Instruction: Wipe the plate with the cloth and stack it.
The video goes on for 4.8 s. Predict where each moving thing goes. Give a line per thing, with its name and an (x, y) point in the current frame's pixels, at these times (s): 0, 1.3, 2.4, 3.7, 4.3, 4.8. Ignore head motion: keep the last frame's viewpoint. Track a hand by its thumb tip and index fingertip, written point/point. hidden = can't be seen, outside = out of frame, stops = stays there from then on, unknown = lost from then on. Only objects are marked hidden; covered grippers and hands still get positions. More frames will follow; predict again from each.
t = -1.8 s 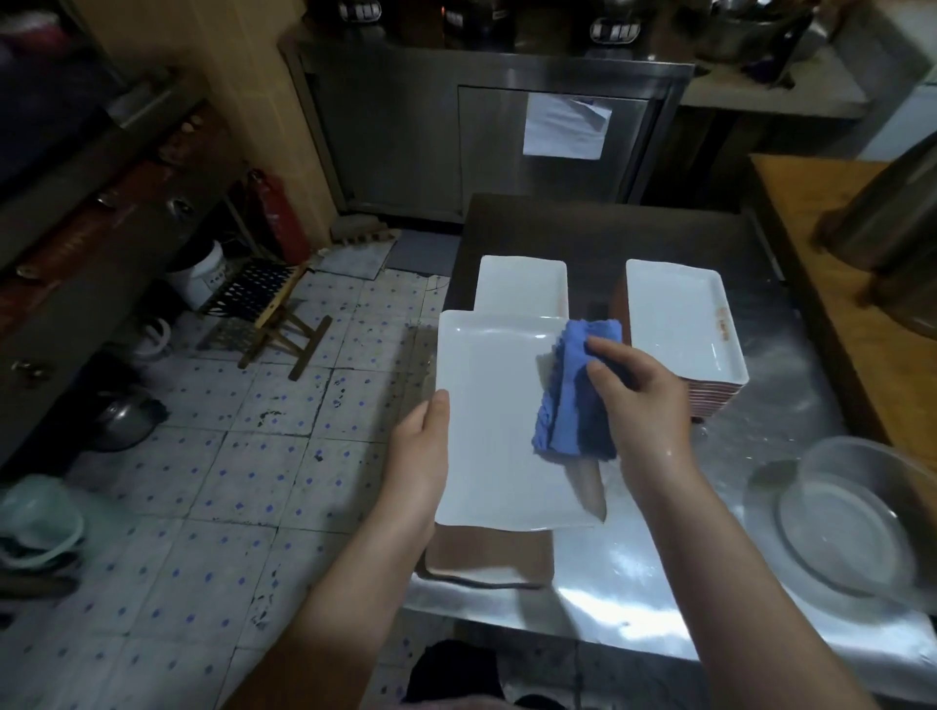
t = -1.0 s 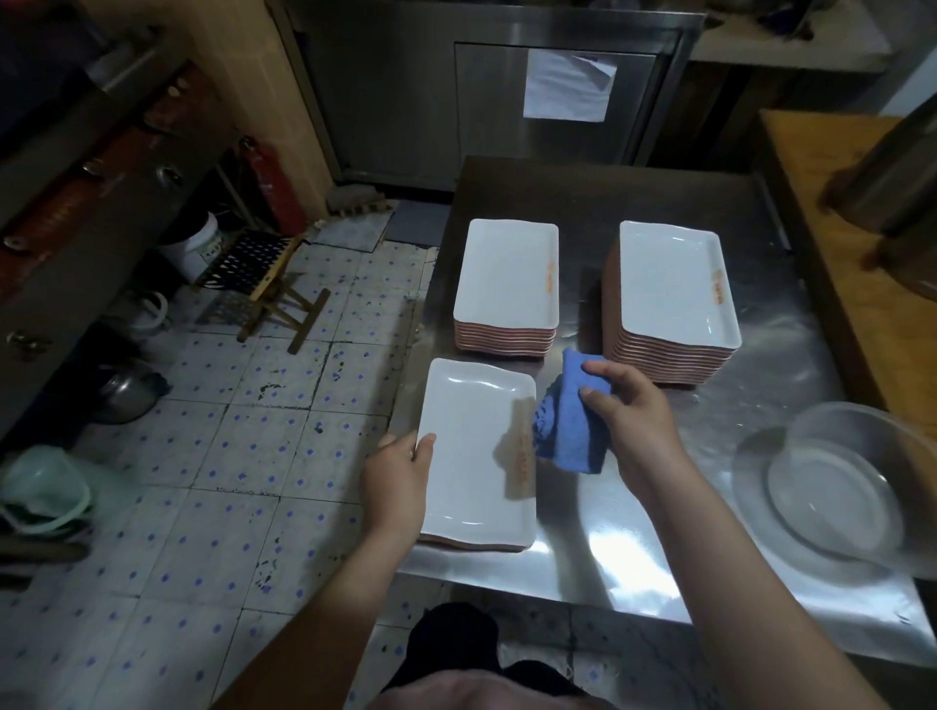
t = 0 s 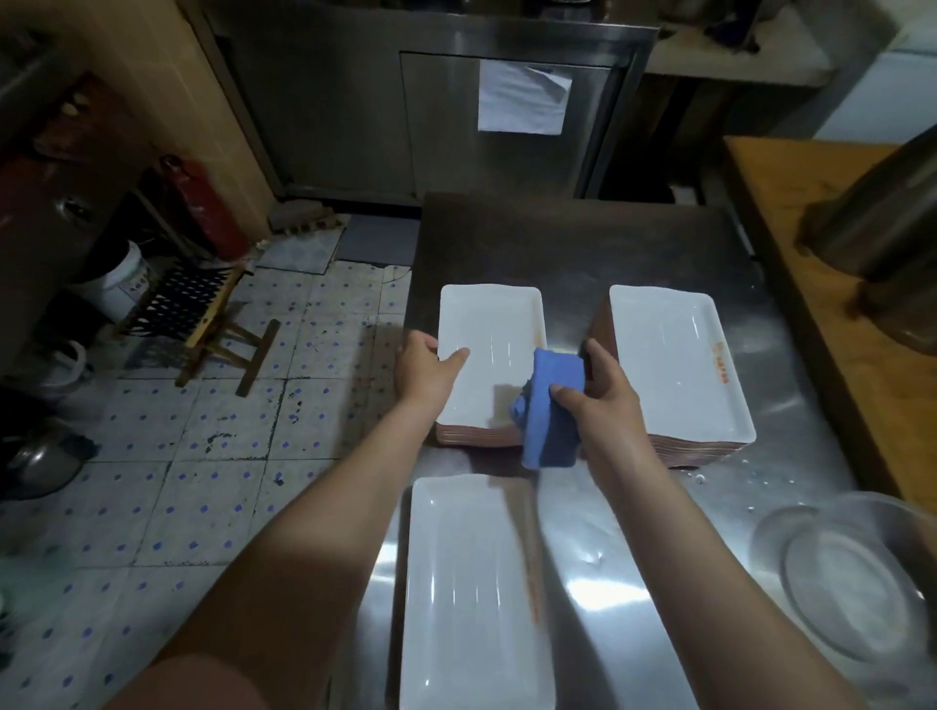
blue cloth: (549, 410) (447, 460) (522, 393) (425, 468) (489, 448) (481, 458)
white rectangular plate: (490, 354) (457, 447) (467, 490) (484, 457) (441, 458) (431, 468)
left hand: (460, 347)/(435, 344) (400, 399)/(436, 406) (403, 396)/(437, 433) (391, 385)/(438, 407) (369, 378)/(408, 414) (368, 397)/(406, 431)
right hand: (552, 383)/(581, 342) (467, 428)/(472, 364) (527, 384)/(533, 324) (417, 481)/(411, 391) (480, 455)/(491, 378) (484, 452)/(487, 387)

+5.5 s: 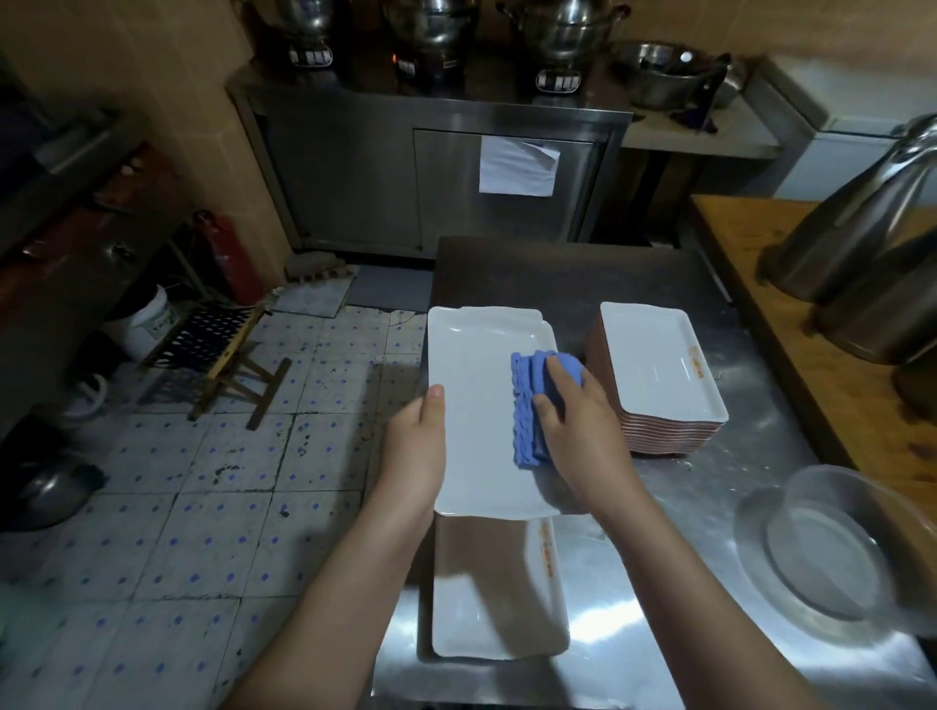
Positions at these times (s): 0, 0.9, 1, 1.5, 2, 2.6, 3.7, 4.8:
blue cloth: (537, 407) (576, 479) (579, 490) (568, 518) (556, 508) (545, 388) (524, 372) (523, 397)
white rectangular plate: (502, 416) (493, 516) (488, 528) (486, 533) (486, 540) (499, 587) stops
white rectangular plate: hidden (512, 373) (512, 373) (512, 373) (512, 373) (501, 349) (490, 354) (525, 404)
left hand: (435, 381)/(470, 408) (438, 508)/(468, 524) (437, 520)/(464, 534) (448, 536)/(454, 564) (447, 535)/(435, 524) (471, 357)/(458, 361) (450, 346)/(465, 355) (457, 356)/(490, 374)
right hand: (538, 390)/(547, 349) (591, 447)/(580, 437) (592, 454)/(578, 453) (573, 480)/(563, 495) (558, 471)/(553, 487) (561, 353)/(553, 359) (512, 343)/(508, 335) (531, 383)/(527, 330)

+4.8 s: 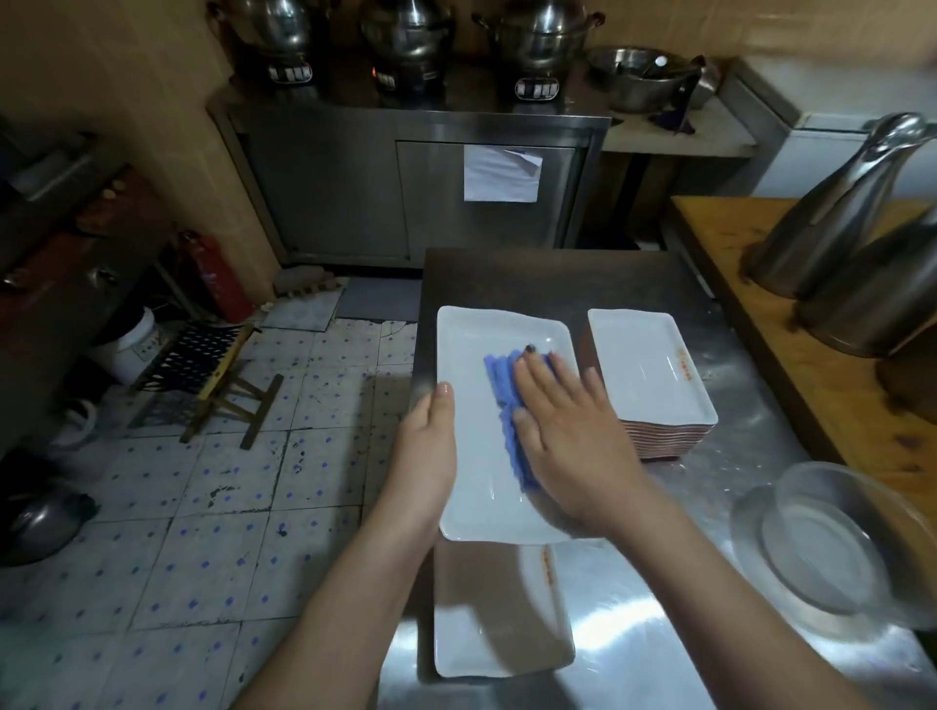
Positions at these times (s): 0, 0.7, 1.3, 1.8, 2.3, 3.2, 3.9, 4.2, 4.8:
blue cloth: (514, 413) (510, 381) (489, 373) (508, 408) (504, 384) (511, 463) (548, 502) (602, 500) (587, 531)
white rectangular plate: (514, 425) (503, 437) (493, 437) (478, 423) (495, 432) (482, 456) (511, 529) (503, 569) (495, 561)
left hand: (446, 376)/(480, 392) (424, 389)/(457, 411) (424, 389)/(462, 410) (396, 373)/(435, 397) (411, 377)/(448, 404) (412, 408)/(449, 430) (422, 481)/(461, 487) (427, 520)/(460, 531) (442, 541)/(441, 547)
right hand: (521, 400)/(514, 346) (511, 369)/(519, 321) (486, 364)/(498, 315) (512, 392)/(506, 337) (504, 367)/(512, 321) (510, 442)/(515, 391) (549, 449)/(552, 428) (619, 450)/(609, 456) (572, 495)/(577, 497)

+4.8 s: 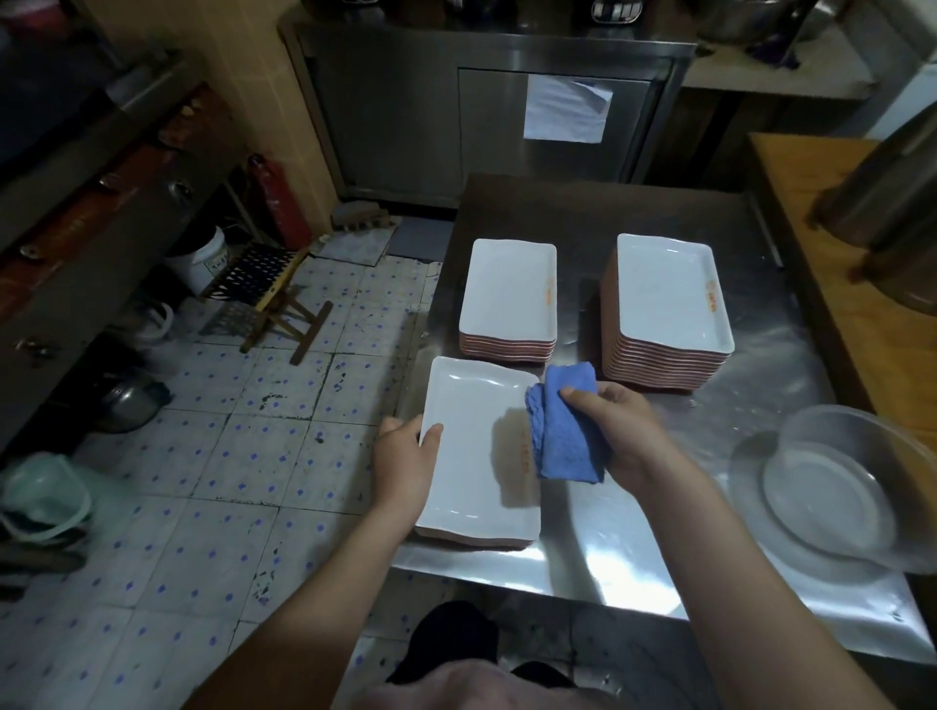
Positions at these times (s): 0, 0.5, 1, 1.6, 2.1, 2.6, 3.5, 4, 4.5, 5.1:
blue cloth: (567, 425) (553, 407) (553, 313) (556, 318) (576, 315) (499, 318) (525, 297) (513, 266) (503, 298) (490, 320)
white rectangular plate: (480, 447) (486, 488) stops
white rectangular plate: (509, 290) (509, 290) (505, 257) (490, 245) (459, 231) (500, 261) (483, 235) (492, 252) (450, 241) (445, 225)
left hand: (433, 421)/(434, 430) (442, 419)/(431, 405) (479, 287)/(460, 286) (455, 275)/(454, 274) (430, 264)/(424, 266) (476, 307)/(495, 308) (451, 263)/(479, 281) (457, 276)/(486, 291) (427, 274)/(454, 297) (412, 252)/(444, 277)
right hand: (558, 389)/(563, 393) (543, 374)/(551, 382) (547, 292)/(554, 290) (551, 297)/(557, 298) (575, 290)/(576, 291) (492, 292)/(508, 271) (530, 282)/(540, 239) (516, 248)/(511, 210) (501, 278)/(513, 241) (494, 315)/(498, 265)

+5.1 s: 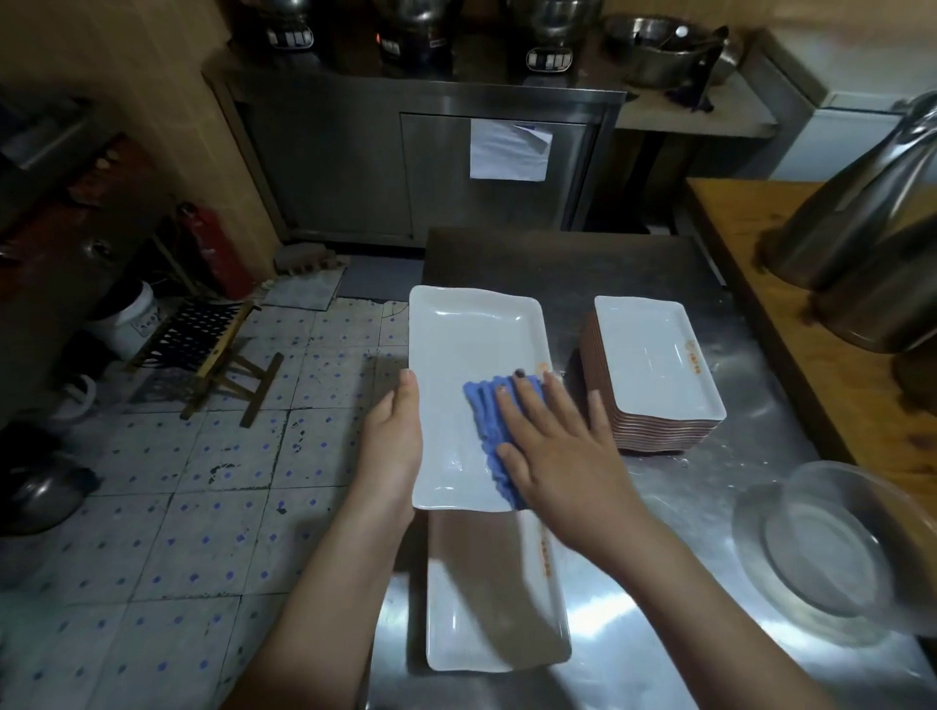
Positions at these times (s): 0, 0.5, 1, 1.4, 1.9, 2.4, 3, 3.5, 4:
blue cloth: (499, 432) (518, 416) (519, 430) (545, 423) (566, 503) (607, 511) (598, 538) (577, 536) (562, 430)
white rectangular plate: (482, 398) (495, 420) (505, 443) (543, 473) (548, 564) (505, 581) (492, 572) (496, 559) (500, 548)
left hand: (406, 364)/(444, 389) (420, 379)/(456, 404) (431, 397)/(464, 424) (452, 423)/(492, 449) (460, 500)/(502, 527) (428, 522)/(462, 546) (431, 538)/(437, 577) (438, 537)/(434, 530) (459, 377)/(441, 376)
right hand: (505, 428)/(500, 369) (523, 414)/(526, 355) (521, 423)/(525, 371) (553, 407)/(550, 367) (572, 492)/(572, 446) (617, 481)/(630, 462) (600, 513)/(619, 487) (575, 509)/(583, 490) (567, 406)/(566, 395)

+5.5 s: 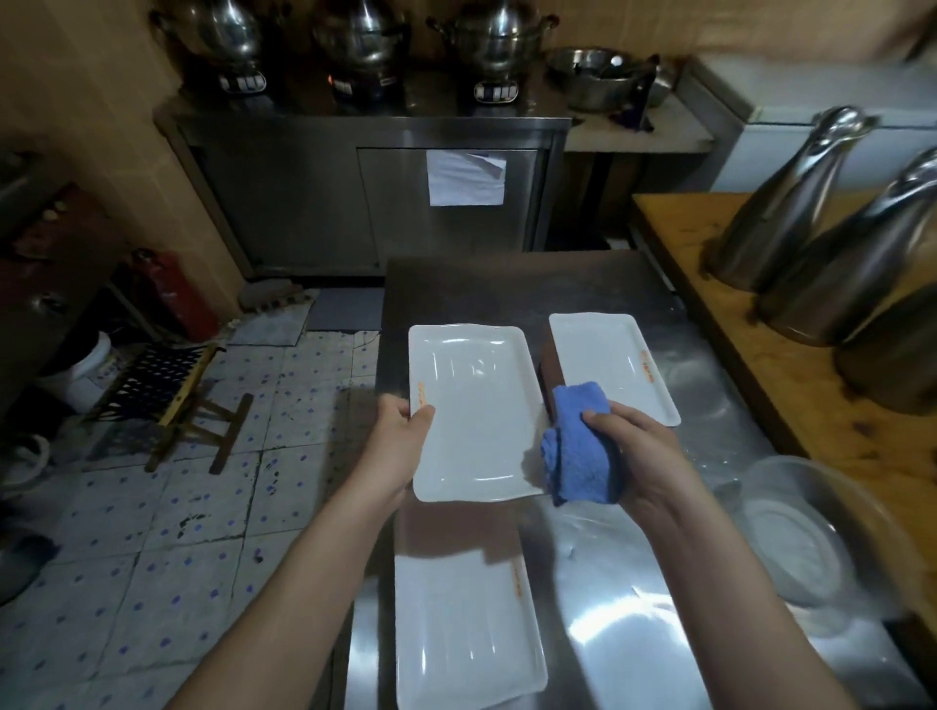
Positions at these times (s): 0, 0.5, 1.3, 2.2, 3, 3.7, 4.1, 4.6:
blue cloth: (583, 445) (875, 530) outside outside outside (656, 476) (433, 504) (432, 474)
white rectangular plate: (477, 411) (715, 437) outside outside outside (688, 438) (450, 485) (404, 519)
left hand: (427, 402)/(418, 410) (616, 410)/(601, 424) (798, 396)/(780, 411) (811, 404)/(796, 417) (809, 394)/(796, 408) (571, 421)/(607, 447) (379, 451)/(413, 439) (348, 455)/(385, 457)
right hand: (578, 411)/(580, 407) (866, 485)/(873, 484) outside outside outside (642, 438)/(654, 418) (431, 475)/(418, 422) (424, 457)/(416, 387)

